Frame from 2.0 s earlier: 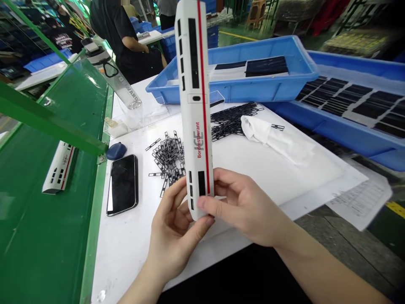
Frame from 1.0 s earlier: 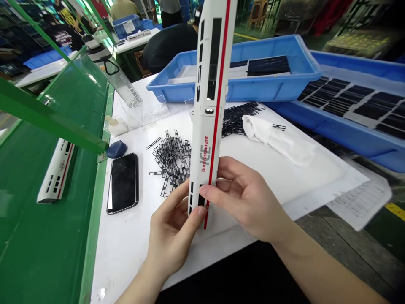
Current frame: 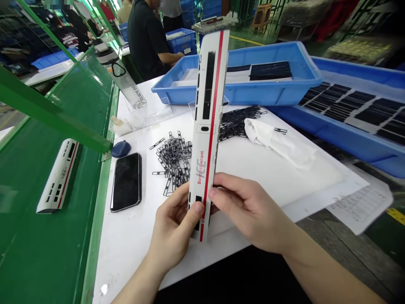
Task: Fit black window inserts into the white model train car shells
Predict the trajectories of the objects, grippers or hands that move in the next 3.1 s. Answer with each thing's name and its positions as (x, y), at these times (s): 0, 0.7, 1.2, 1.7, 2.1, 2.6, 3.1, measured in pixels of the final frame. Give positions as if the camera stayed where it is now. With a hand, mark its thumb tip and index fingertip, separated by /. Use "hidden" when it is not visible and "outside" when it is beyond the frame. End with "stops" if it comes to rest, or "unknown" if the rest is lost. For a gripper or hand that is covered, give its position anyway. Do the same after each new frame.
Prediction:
white train car shell with red stripe: (206, 138) (205, 143) (202, 132) (227, 144) (241, 155) (271, 226) hidden
left hand: (203, 201)/(204, 180) (195, 203)/(200, 187) (206, 208)/(205, 180) (216, 222)/(210, 178) (232, 265)/(220, 193) unknown
right hand: (209, 191)/(198, 202) (206, 204)/(210, 226) (213, 195)/(215, 216) (229, 195)/(222, 210) (254, 214)/(239, 228) unknown

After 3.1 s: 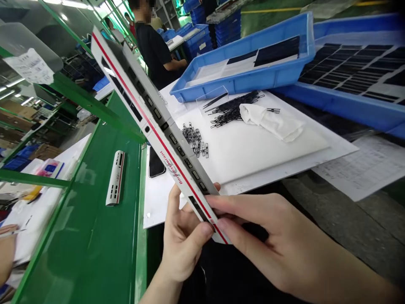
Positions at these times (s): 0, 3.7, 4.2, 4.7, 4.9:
white train car shell with red stripe: (115, 177) hidden hidden (241, 152) (254, 150)
round black waste bin: hidden (350, 237) (385, 233) hidden hidden
right hand: (220, 226)/(192, 226) (350, 257)/(343, 258) (364, 237)/(357, 236) (260, 144)/(244, 132) (238, 130)/(245, 154)

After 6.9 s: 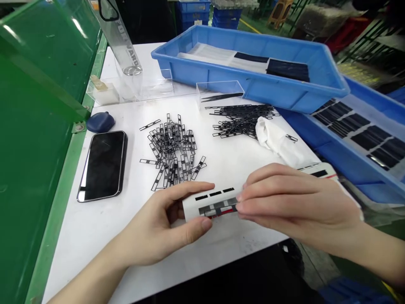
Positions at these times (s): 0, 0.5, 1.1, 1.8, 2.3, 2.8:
white train car shell with red stripe: (259, 193) (258, 190) (272, 195) (288, 124) (263, 120) (273, 123)
black slotted window frame insert: (219, 207) (215, 208) (222, 212) (226, 223) (228, 227) (220, 223)
left hand: (212, 221)/(213, 190) (211, 225)/(217, 189) (213, 215)/(217, 193) (215, 238)/(225, 196) (223, 251)/(223, 201) (214, 245)/(217, 195)
right hand: (246, 207)/(240, 212) (244, 208)/(232, 211) (248, 218)/(240, 212) (225, 239)/(220, 210) (225, 228)/(221, 209) (220, 222)/(219, 215)

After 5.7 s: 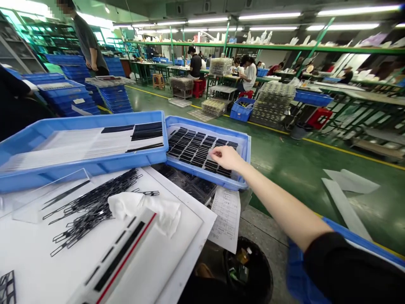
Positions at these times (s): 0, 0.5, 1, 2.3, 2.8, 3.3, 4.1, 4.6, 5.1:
dark window pane strip: hidden (214, 161) (149, 231) outside outside outside outside outside outside
right hand: (206, 154)/(206, 153) (211, 161)/(213, 158) (155, 236)/(153, 234) outside outside outside outside outside outside

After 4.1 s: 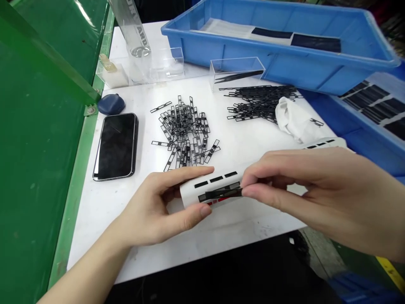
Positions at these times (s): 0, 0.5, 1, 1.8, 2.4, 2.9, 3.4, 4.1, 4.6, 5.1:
white train car shell with red stripe: (263, 173) (264, 173) (270, 169) (364, 120) (324, 106) (324, 106) (321, 93) (290, 96) (268, 101) (248, 99)
dark window pane strip: (224, 193) (216, 194) (216, 192) (265, 209) (255, 199) (253, 202) (250, 199) (244, 186) (241, 183) (233, 178)
left hand: (207, 211)/(219, 173) (206, 211)/(218, 172) (207, 199)/(216, 174) (256, 224)/(254, 183) (250, 217)/(256, 185) (245, 216)/(250, 179) (243, 215)/(248, 173) (242, 220)/(244, 172) (244, 218)/(239, 170) (243, 208)/(238, 168)
right hand: (245, 187)/(249, 199) (235, 186)/(235, 192) (229, 181)/(244, 190) (272, 214)/(272, 180) (250, 205)/(256, 174) (258, 191)/(255, 170) (254, 187)/(244, 162) (239, 185)/(238, 169) (234, 197)/(231, 180) (229, 187)/(230, 180)

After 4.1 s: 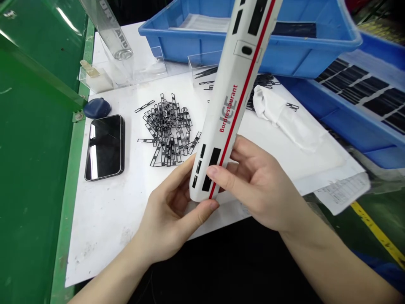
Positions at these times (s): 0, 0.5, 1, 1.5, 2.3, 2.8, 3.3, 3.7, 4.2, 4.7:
white train car shell with red stripe: (235, 84) (223, 91) (208, 91) (209, 92) (220, 93) (210, 85) (230, 67) (223, 85) (230, 79) (210, 98)
dark window pane strip: (211, 169) (211, 168) (205, 164) (206, 164) (209, 162) (202, 161) (205, 169) (205, 175) (208, 177) (206, 211)
left hand: (216, 200)/(208, 156) (219, 198)/(208, 156) (217, 190)/(208, 154) (219, 192)/(209, 155) (219, 193)/(212, 155) (208, 182)/(202, 154) (209, 181)/(195, 152) (208, 185)/(194, 156) (213, 189)/(198, 155) (201, 191)/(199, 156)
right hand: (206, 168)/(204, 154) (205, 180)/(202, 165) (201, 172)/(201, 166) (204, 191)/(189, 160) (205, 182)/(195, 164) (195, 169)/(191, 163) (201, 162)/(199, 141) (204, 151)/(197, 137) (207, 161)/(201, 144) (217, 184)/(198, 189)

